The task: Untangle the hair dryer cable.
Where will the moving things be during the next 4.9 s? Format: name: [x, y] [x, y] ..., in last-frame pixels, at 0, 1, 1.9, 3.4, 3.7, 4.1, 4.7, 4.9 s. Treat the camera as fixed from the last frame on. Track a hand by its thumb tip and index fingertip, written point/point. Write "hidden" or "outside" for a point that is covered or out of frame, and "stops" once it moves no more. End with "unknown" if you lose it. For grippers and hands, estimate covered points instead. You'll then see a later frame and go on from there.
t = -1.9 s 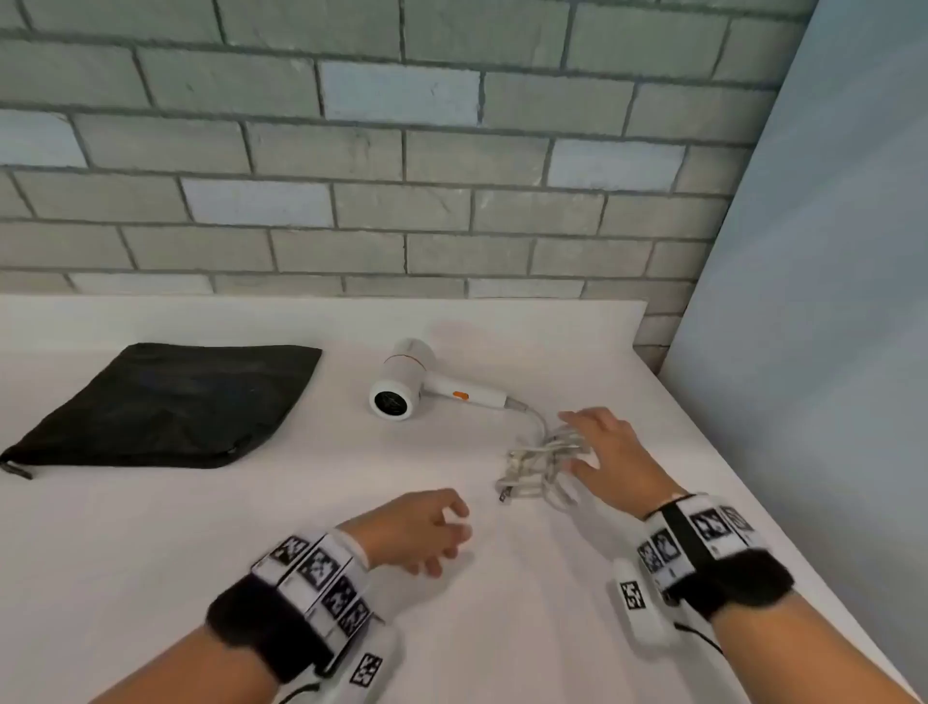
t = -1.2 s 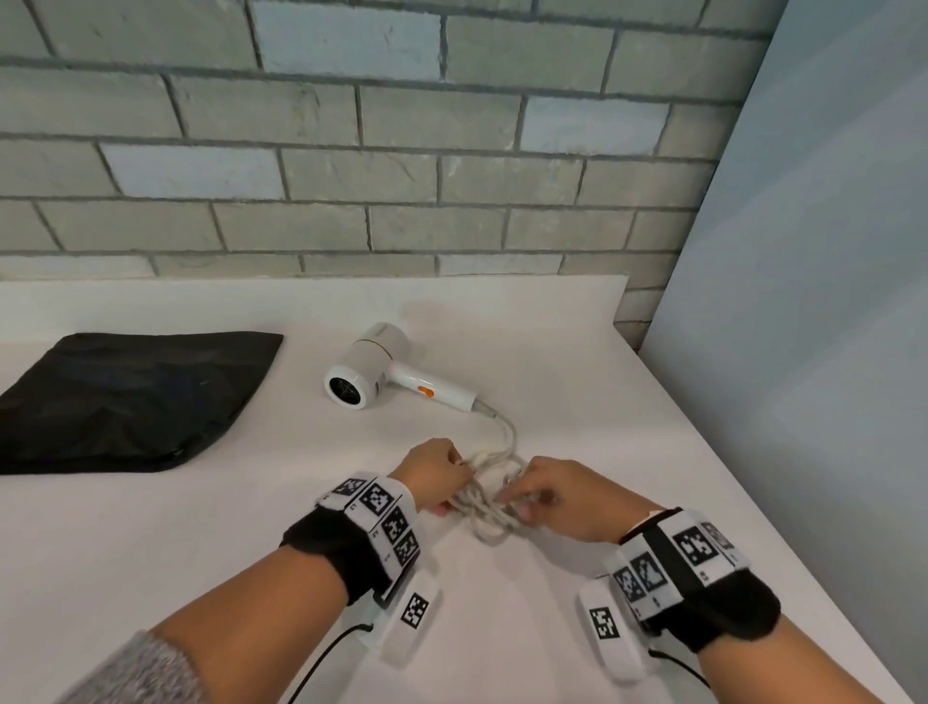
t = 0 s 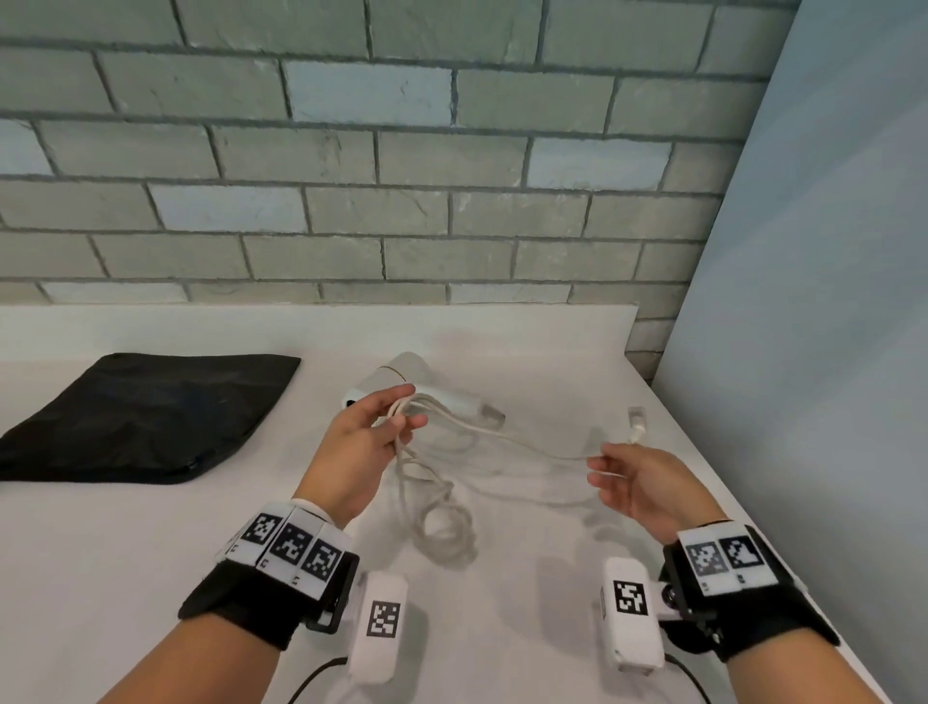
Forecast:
white hair dryer with cable: [435, 414] [366, 413] [331, 415] [393, 450] [391, 458] [378, 435] [370, 423] [352, 428]
left hand: [402, 417]/[416, 391] [310, 261]/[311, 234] [261, 243]/[265, 195] [365, 336]/[369, 368] [389, 330]/[392, 357] [349, 317]/[367, 337] [295, 289]/[305, 309] [316, 268]/[341, 284]
right hand: [601, 444]/[601, 448] [402, 406]/[384, 372] [320, 388]/[339, 405] [474, 349]/[451, 271] [434, 343]/[452, 351] [554, 250]/[539, 271] [585, 321]/[574, 311] [533, 376]/[486, 377]

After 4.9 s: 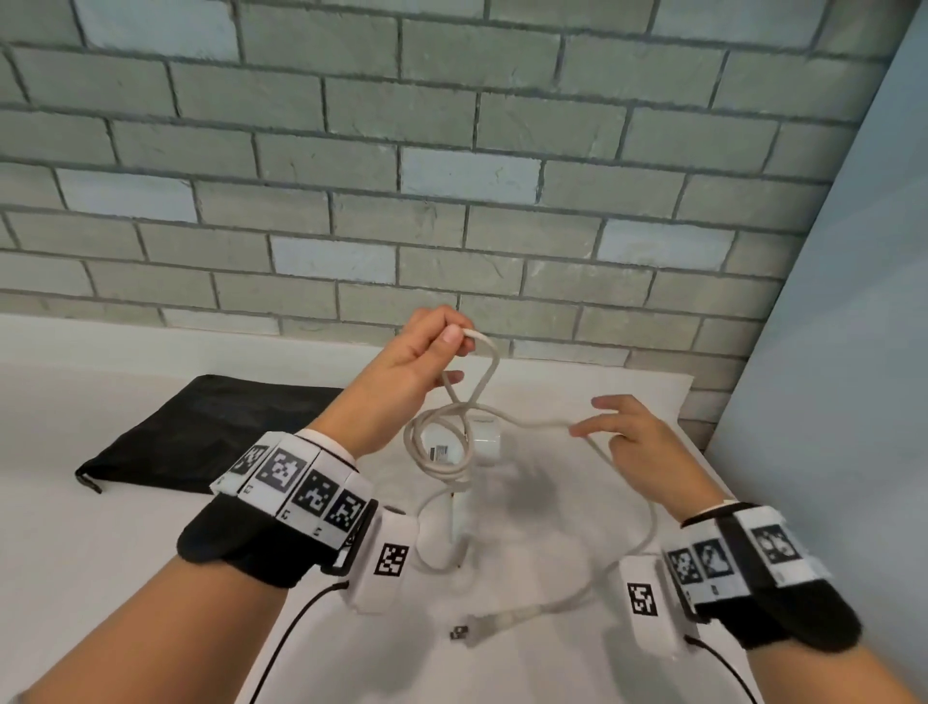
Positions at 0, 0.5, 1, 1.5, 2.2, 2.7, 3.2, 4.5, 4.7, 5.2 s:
white hair dryer with cable: [458, 467] [470, 496] [469, 473] [461, 461] [453, 458] [471, 453] [444, 461] [461, 479] [464, 481] [463, 474]
left hand: [460, 329]/[481, 344] [505, 438]/[496, 455] [467, 364]/[477, 387] [480, 413]/[465, 404] [442, 415]/[431, 391] [451, 452]/[461, 432] [432, 428]/[446, 407] [479, 433]/[500, 411] [487, 428]/[504, 413] [493, 417]/[502, 410]
right hand: [615, 437]/[569, 432] [561, 390]/[547, 403] [544, 455]/[518, 381] [579, 359]/[575, 377] [674, 356]/[624, 371] [681, 297]/[682, 288] [617, 351]/[621, 340] [490, 439]/[500, 442] [491, 435]/[517, 410] [483, 456]/[481, 411]

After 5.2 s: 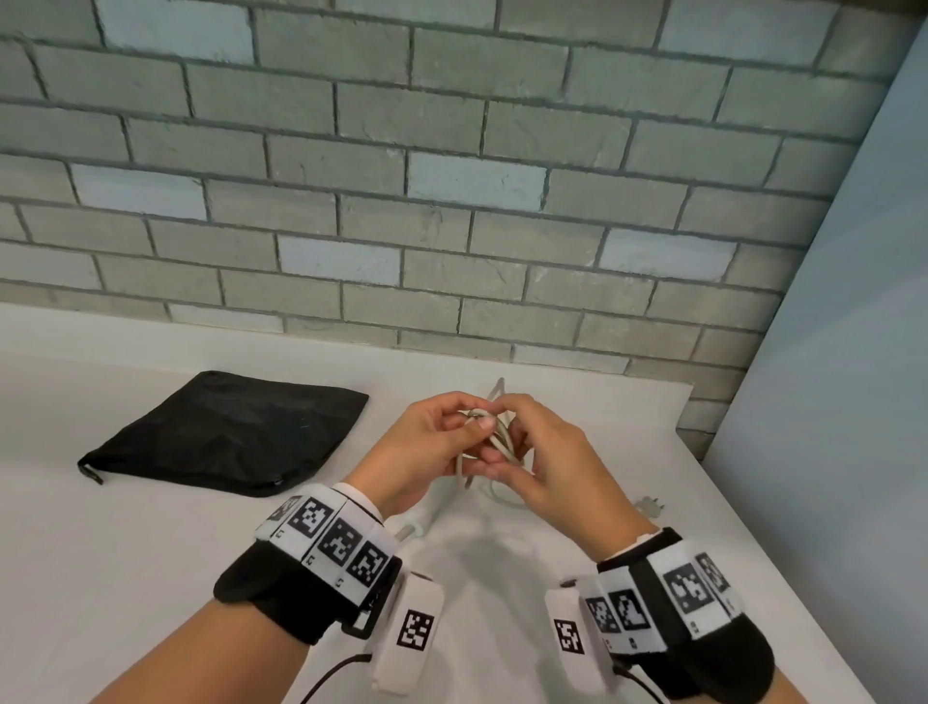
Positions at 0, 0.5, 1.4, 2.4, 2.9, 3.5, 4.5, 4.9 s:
white hair dryer with cable: [461, 473] [453, 462] [463, 467] [456, 479] [451, 467] [469, 459] [498, 446] [497, 449]
left hand: [492, 418]/[501, 412] [429, 387]/[429, 416] [454, 401]/[443, 425] [479, 392]/[469, 411] [401, 331]/[388, 317] [498, 507]/[492, 461] [467, 451]/[470, 436] [451, 459]/[480, 440]
right hand: [481, 456]/[480, 413] [595, 428]/[615, 439] [495, 453]/[472, 403] [514, 420]/[513, 376] [505, 506]/[519, 517] [621, 316]/[598, 334] [541, 439]/[548, 449] [560, 387]/[569, 367]

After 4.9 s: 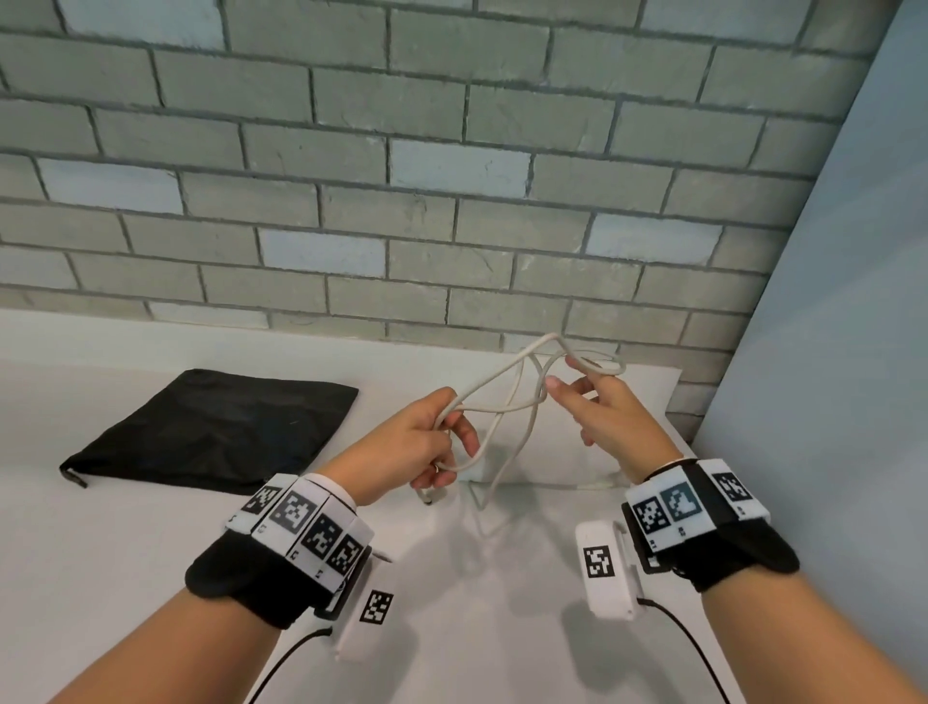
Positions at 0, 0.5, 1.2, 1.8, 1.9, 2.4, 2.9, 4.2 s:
white hair dryer with cable: [486, 438] [487, 448] [447, 452] [445, 457] [440, 458] [439, 462] [424, 481] [419, 494]
left hand: [440, 450]/[469, 430] [433, 451]/[450, 457] [353, 438]/[379, 414] [375, 431]/[400, 418] [377, 435]/[399, 427] [416, 382]/[436, 410] [451, 324]/[466, 337] [431, 312]/[450, 316]
right hand: [548, 374]/[557, 354] [585, 301]/[582, 300] [592, 472]/[595, 445] [535, 385]/[527, 402] [601, 325]/[585, 337] [660, 397]/[653, 393] [505, 356]/[491, 349] [568, 398]/[548, 373]

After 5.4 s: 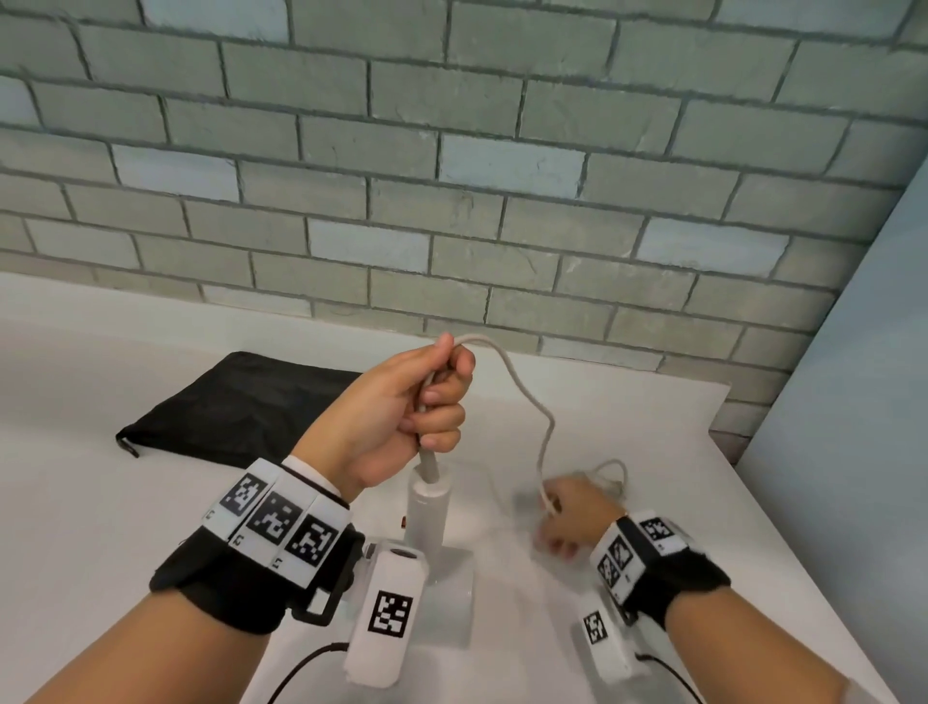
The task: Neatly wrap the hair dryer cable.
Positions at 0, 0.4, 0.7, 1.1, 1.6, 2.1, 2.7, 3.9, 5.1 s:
white hair dryer with cable: [432, 534] [434, 527] [437, 530] [440, 539] [432, 530] [444, 537] [452, 539] [397, 496] [430, 507]
left hand: [451, 334]/[466, 371] [462, 330]/[471, 370] [476, 337]/[485, 381] [456, 394]/[468, 313] [432, 349]/[492, 338] [491, 366]/[547, 373] [507, 384]/[559, 418] [477, 374]/[500, 331] [424, 338]/[451, 299]
right hand: [548, 535]/[545, 517] [536, 428]/[570, 370] [494, 410]/[491, 334] [508, 413]/[482, 419] [492, 491]/[465, 466] [484, 408]/[480, 412] [496, 354]/[502, 362] [543, 427]/[529, 433] [467, 477]/[468, 478]

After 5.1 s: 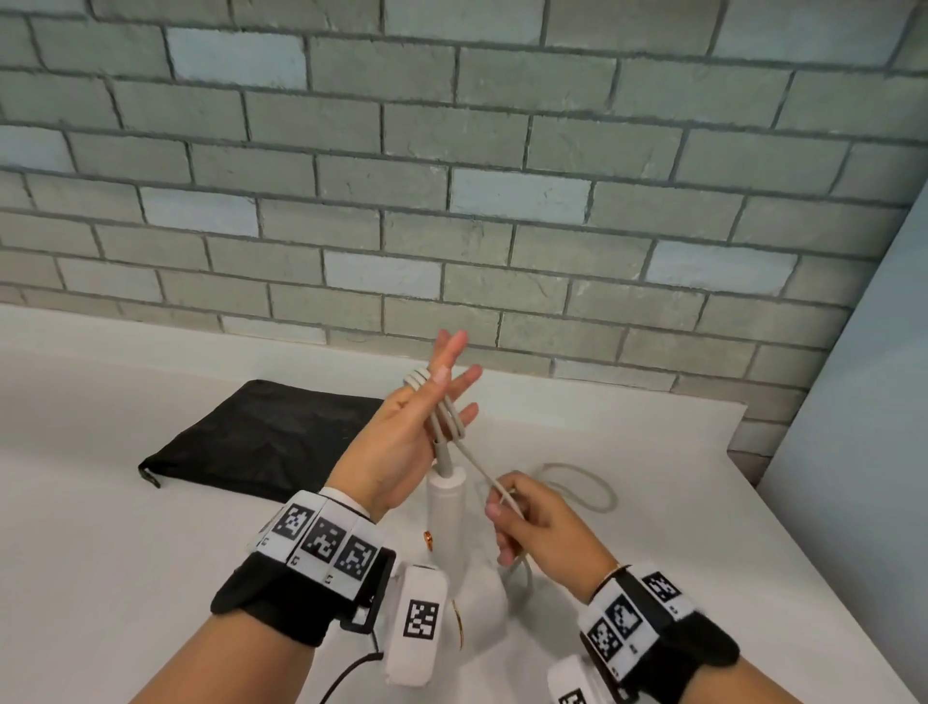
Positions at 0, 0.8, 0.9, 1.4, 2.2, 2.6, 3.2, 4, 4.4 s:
white hair dryer with cable: [452, 537] [438, 524] [448, 524] [471, 550] [437, 527] [453, 542] [464, 540] [473, 540] [478, 544]
left hand: [445, 369]/[469, 330] [490, 375]/[509, 360] [500, 381]/[528, 404] [553, 462]/[590, 454] [459, 373]/[485, 385] [505, 393]/[523, 448] [516, 424]/[519, 431] [492, 387]/[501, 420] [506, 390]/[516, 408]
right hand: [487, 504]/[488, 506] [539, 467]/[542, 464] [544, 411]/[552, 412] [532, 330]/[549, 330] [467, 531]/[447, 504] [522, 422]/[518, 409] [521, 412]/[507, 407] [538, 399]/[510, 418] [536, 424]/[519, 417]

